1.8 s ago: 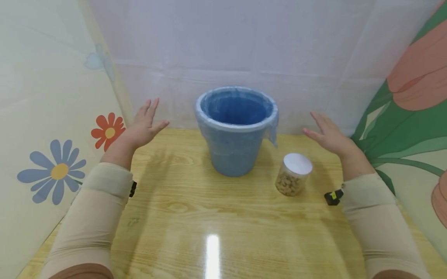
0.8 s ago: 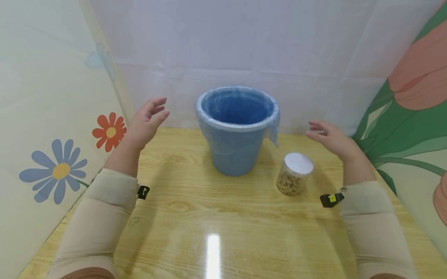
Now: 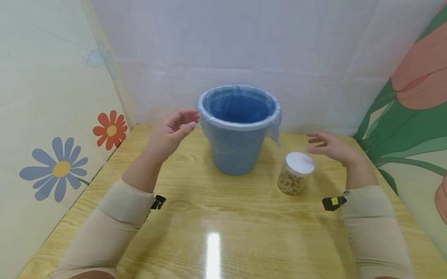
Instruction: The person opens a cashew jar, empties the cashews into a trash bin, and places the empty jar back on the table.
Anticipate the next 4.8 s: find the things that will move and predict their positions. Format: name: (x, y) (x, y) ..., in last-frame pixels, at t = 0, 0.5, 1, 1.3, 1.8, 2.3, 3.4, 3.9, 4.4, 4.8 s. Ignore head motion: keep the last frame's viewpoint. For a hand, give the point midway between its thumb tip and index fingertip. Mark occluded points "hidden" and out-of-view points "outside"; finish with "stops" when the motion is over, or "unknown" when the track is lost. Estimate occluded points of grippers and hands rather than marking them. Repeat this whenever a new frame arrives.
clear plastic cashew jar: (295, 176) (295, 176) (295, 176) (295, 176) (294, 176) (289, 176) (282, 175) (276, 175) (269, 178) (266, 175)
white round jar lid: (300, 163) (300, 163) (300, 163) (300, 163) (300, 163) (295, 163) (287, 162) (279, 160) (271, 162) (268, 158)
left hand: (190, 119) (217, 140) (236, 154) (247, 161) (261, 167) (271, 168) (265, 168) (262, 165) (257, 168) (254, 165)
right hand: (300, 141) (299, 151) (299, 160) (296, 166) (292, 169) (286, 174) (278, 173) (272, 173) (265, 175) (261, 170)

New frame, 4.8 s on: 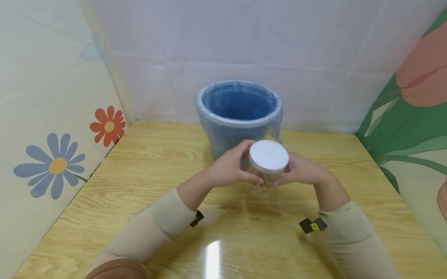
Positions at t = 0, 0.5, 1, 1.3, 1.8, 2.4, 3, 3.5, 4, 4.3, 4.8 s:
clear plastic cashew jar: (266, 173) (260, 158) (256, 144) (255, 139) (255, 133) (263, 136) (260, 142) (261, 140) (262, 137) (264, 139) (266, 141)
white round jar lid: (269, 156) (261, 140) (255, 122) (253, 117) (251, 112) (254, 119) (250, 127) (251, 125) (251, 122) (253, 123) (255, 124)
left hand: (254, 162) (249, 149) (246, 133) (244, 128) (241, 124) (241, 122) (247, 127) (247, 123) (243, 121) (244, 123) (246, 125)
right hand: (261, 168) (254, 153) (248, 143) (246, 137) (246, 132) (252, 136) (249, 145) (249, 142) (250, 137) (252, 139) (255, 140)

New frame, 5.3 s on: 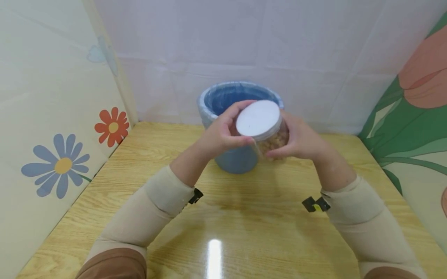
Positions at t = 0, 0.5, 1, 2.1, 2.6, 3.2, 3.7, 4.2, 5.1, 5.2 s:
white round jar lid: (258, 119) (258, 115) (260, 124) (258, 115) (262, 109) (260, 122) (258, 119) (257, 110) (260, 120) (261, 121)
left hand: (248, 122) (245, 117) (245, 122) (248, 119) (249, 114) (250, 120) (249, 117) (247, 111) (242, 116) (243, 117)
right hand: (255, 136) (256, 132) (259, 141) (254, 134) (258, 127) (258, 141) (253, 136) (254, 128) (257, 138) (258, 139)

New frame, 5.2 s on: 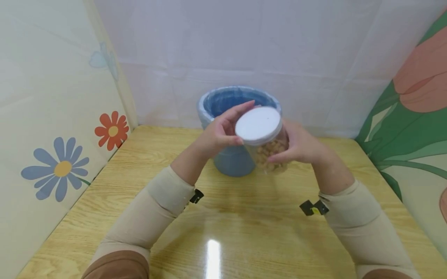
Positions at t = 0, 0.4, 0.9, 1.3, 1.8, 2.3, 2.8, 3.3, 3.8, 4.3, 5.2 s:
clear plastic cashew jar: (266, 143) (265, 146) (264, 135) (266, 132) (267, 140) (266, 144) (262, 139) (261, 132) (265, 136) (262, 145) (259, 140)
white round jar lid: (258, 124) (257, 126) (256, 115) (257, 112) (258, 119) (257, 123) (253, 117) (251, 111) (256, 113) (252, 123) (249, 116)
left hand: (242, 120) (243, 124) (243, 116) (245, 114) (239, 117) (242, 121) (241, 117) (240, 112) (235, 116) (232, 118) (238, 116)
right hand: (256, 142) (254, 143) (251, 133) (254, 129) (255, 137) (255, 142) (249, 135) (249, 129) (252, 132) (251, 143) (246, 135)

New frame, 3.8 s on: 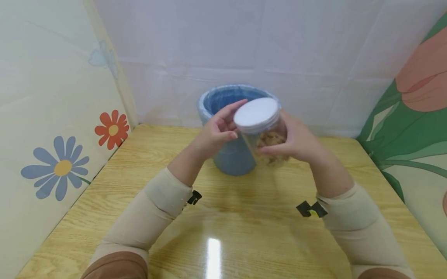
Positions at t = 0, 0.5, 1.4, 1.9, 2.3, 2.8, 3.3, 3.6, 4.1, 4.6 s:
clear plastic cashew jar: (265, 136) (262, 145) (259, 140) (259, 134) (262, 137) (262, 146) (260, 144) (259, 139) (257, 136) (261, 135)
white round jar lid: (256, 113) (252, 123) (249, 116) (249, 112) (254, 115) (250, 124) (248, 123) (247, 118) (245, 113) (240, 113)
right hand: (252, 132) (251, 143) (246, 136) (247, 131) (250, 135) (251, 145) (247, 141) (246, 137) stops

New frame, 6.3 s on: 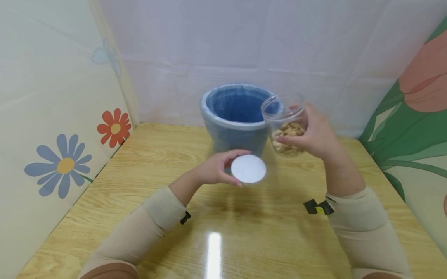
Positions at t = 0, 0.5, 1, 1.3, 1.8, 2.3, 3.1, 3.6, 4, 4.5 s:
white round jar lid: (249, 169) (248, 176) (244, 177) (241, 182) (237, 188) (236, 191) stops
left hand: (239, 169) (239, 177) (235, 178) (232, 181) (229, 188) (227, 191) (226, 193) (229, 186) (229, 177) (229, 154)

